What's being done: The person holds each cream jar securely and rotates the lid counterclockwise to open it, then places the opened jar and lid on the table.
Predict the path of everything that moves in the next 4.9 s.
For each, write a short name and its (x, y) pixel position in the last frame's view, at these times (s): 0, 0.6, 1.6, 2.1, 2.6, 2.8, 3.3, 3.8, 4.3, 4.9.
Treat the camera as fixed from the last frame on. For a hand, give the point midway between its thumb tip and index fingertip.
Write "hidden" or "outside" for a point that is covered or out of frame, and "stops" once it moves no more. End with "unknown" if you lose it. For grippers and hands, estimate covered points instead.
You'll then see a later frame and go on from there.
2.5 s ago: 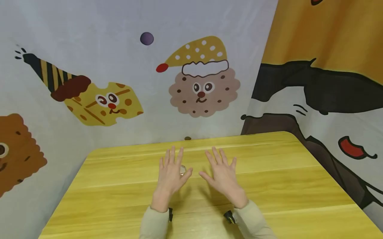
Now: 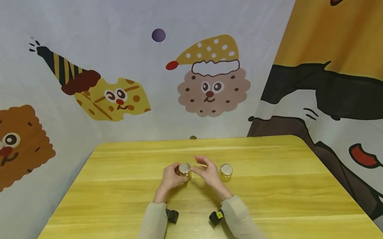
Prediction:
gold cream jar: (185, 174) (189, 167) (198, 161) (200, 162) stops
shiny gold jar lid: (184, 168) (189, 161) (200, 153) stops
left hand: (187, 173) (192, 167) (200, 160) (205, 161) stops
right hand: (194, 163) (199, 158) (200, 154) (201, 155) (204, 155) (203, 153) (203, 153) stops

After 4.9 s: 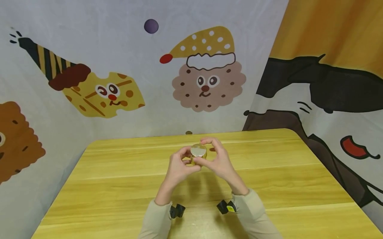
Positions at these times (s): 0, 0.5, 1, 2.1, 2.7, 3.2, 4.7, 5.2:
gold cream jar: (196, 160) (196, 160) (196, 160) (196, 161) (196, 161) (193, 157) (171, 160) (170, 160)
shiny gold jar lid: (199, 151) (198, 151) (199, 151) (199, 151) (200, 151) (206, 150) (236, 154) (244, 157)
left hand: (200, 158) (200, 158) (200, 158) (200, 159) (200, 159) (195, 159) (172, 161) (171, 162)
right hand: (198, 152) (199, 152) (199, 151) (198, 152) (199, 150) (205, 149) (238, 154) (245, 157)

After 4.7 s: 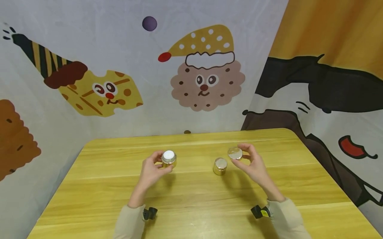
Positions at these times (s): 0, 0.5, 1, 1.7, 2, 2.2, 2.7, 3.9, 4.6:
shiny gold jar lid: (235, 153) (243, 157) (248, 159) (250, 159) (251, 162) (250, 163) (250, 169) (249, 176) (249, 176)
right hand: (237, 154) (244, 157) (250, 160) (249, 160) (251, 162) (250, 164) (249, 169) (247, 178) (247, 179)

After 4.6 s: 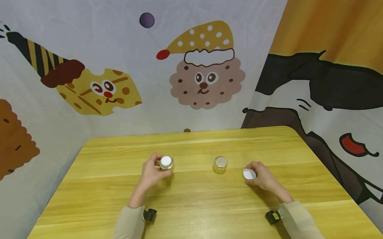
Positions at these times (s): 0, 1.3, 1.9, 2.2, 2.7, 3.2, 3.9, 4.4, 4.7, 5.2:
gold cream jar: (166, 164) (165, 171) stops
left hand: (168, 167) (166, 173) (166, 175) (166, 174) (170, 168) (186, 161) (211, 162) (219, 163) (221, 165) (223, 166)

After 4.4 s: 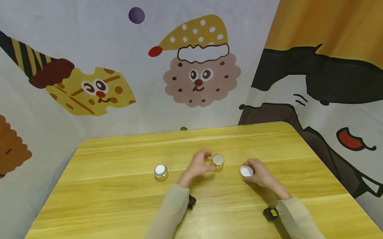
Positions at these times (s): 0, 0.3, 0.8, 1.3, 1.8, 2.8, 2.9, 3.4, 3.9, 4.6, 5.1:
gold cream jar: (217, 166) (217, 165) (217, 165) (214, 165) (210, 161) (199, 157) stops
shiny gold jar lid: (218, 159) (218, 159) (218, 159) (216, 159) (211, 156) (200, 149) stops
left hand: (215, 162) (218, 163) (220, 164) (218, 164) (213, 161) (201, 156) stops
right hand: (244, 174) (244, 175) (245, 175) (245, 175) (245, 174) (241, 166) (239, 163) (220, 153) (202, 151) stops

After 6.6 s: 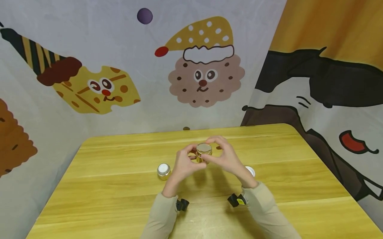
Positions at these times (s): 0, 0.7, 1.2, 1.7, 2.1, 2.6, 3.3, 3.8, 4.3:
shiny gold jar lid: (204, 149) (204, 148) (205, 149) (205, 149) (204, 149) (205, 150) (204, 150) (205, 146) (214, 144)
right hand: (204, 151) (204, 149) (205, 150) (206, 149) (205, 150) (206, 151) (205, 152) (205, 147) (213, 146)

